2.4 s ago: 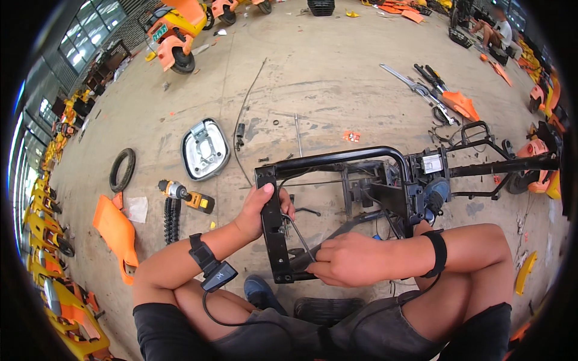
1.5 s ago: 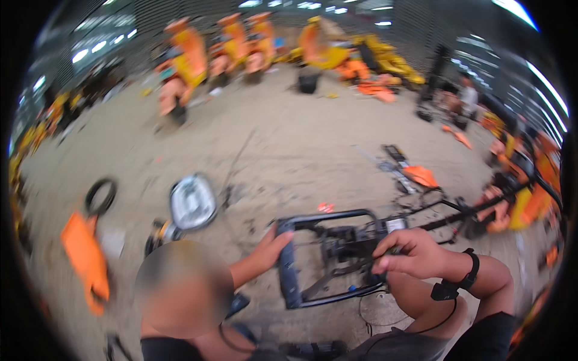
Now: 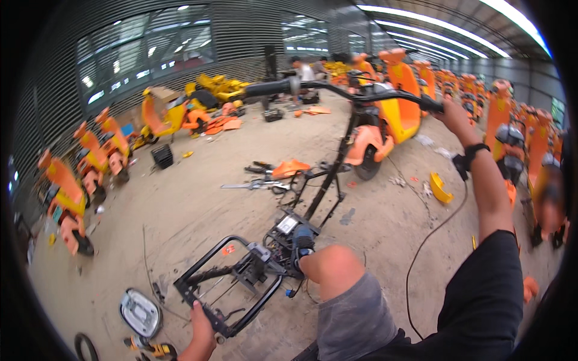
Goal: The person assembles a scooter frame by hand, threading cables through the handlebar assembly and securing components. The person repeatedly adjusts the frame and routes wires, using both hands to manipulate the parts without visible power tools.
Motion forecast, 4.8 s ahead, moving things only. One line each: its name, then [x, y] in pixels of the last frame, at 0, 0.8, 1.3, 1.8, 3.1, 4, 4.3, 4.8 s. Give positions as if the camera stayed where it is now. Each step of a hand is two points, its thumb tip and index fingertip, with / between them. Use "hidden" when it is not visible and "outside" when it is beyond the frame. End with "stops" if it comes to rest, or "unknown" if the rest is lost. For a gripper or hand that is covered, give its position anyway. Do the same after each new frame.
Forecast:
black scooter frame: [275, 250] [283, 227] [266, 221] [273, 227] [272, 246] [259, 215] [253, 232] [256, 240]
L-shaped metal wrench: hidden hidden hidden hidden [176, 217] [172, 223] [181, 217] [197, 236]
left hand: [196, 302]/[205, 305] [197, 268]/[189, 264] [193, 269]/[185, 269] [208, 260]/[197, 259] [175, 280]/[174, 286] [168, 260]/[190, 262] [170, 258]/[193, 260] [171, 257]/[185, 257]
right hand: [436, 116]/[443, 107] [384, 100]/[393, 94] [392, 108]/[398, 105] [390, 86]/[395, 80] [174, 225]/[189, 228] [174, 225]/[183, 230] [177, 220]/[191, 225] [191, 221]/[192, 231]

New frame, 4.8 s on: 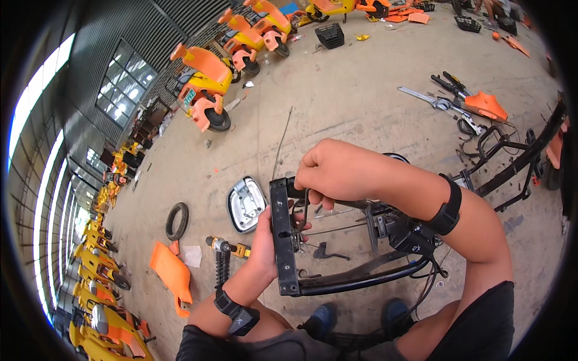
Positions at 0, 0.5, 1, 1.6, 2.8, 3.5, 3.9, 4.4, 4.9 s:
black scooter frame: [402, 221] [400, 223] [413, 222] [423, 201] [423, 200] [420, 205] stops
L-shaped metal wrench: [306, 204] [299, 212] [296, 212] hidden [309, 224] [294, 220] [292, 219] [298, 235] [303, 248]
left hand: [268, 204]/[294, 201] [264, 204]/[295, 213] [263, 198]/[291, 221] [265, 197]/[292, 219] [264, 198]/[301, 214] [264, 198]/[300, 210] [266, 197]/[296, 217] [265, 198]/[291, 223] [263, 197]/[292, 222]
right hand: [303, 179]/[305, 189] [293, 184]/[303, 202] [280, 172]/[296, 194] [292, 276]/[316, 269] [319, 221]/[330, 225] [292, 187]/[293, 199] [286, 185]/[298, 201] [298, 279]/[321, 269] [315, 297]/[325, 282]

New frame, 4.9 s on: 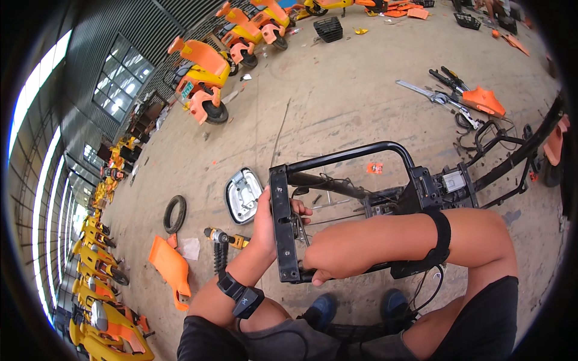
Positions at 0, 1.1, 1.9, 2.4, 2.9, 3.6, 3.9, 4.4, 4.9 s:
black scooter frame: [422, 194] [425, 195] [422, 195] [395, 210] [423, 192] [423, 196] [424, 193] [427, 221] [414, 219]
L-shaped metal wrench: [305, 235] [310, 231] [293, 204] [290, 189] [298, 226] [310, 238] [317, 232] [313, 210] [298, 197]
left hand: [265, 185]/[294, 210] [264, 185]/[295, 206] [272, 182]/[303, 196] [272, 184]/[304, 198] [272, 183]/[302, 203] [270, 182]/[302, 205] [271, 182]/[301, 202] [270, 182]/[301, 199] [269, 184]/[300, 195]
right hand: [318, 284]/[327, 269] [325, 274]/[337, 262] [282, 185]/[298, 201] [282, 149]/[291, 175] [300, 250]/[321, 245] [320, 280]/[333, 268] [341, 262]/[341, 258] [343, 221]/[335, 224] [288, 166]/[292, 177]

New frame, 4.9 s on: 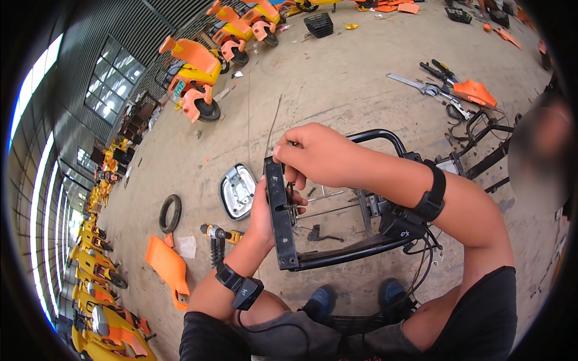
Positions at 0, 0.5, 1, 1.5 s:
black scooter frame: [406, 206] [405, 196] [416, 188] [417, 178]
right hand: [281, 154]/[286, 166] [277, 142]/[282, 158] [267, 156]/[281, 169] [290, 234]/[310, 229]

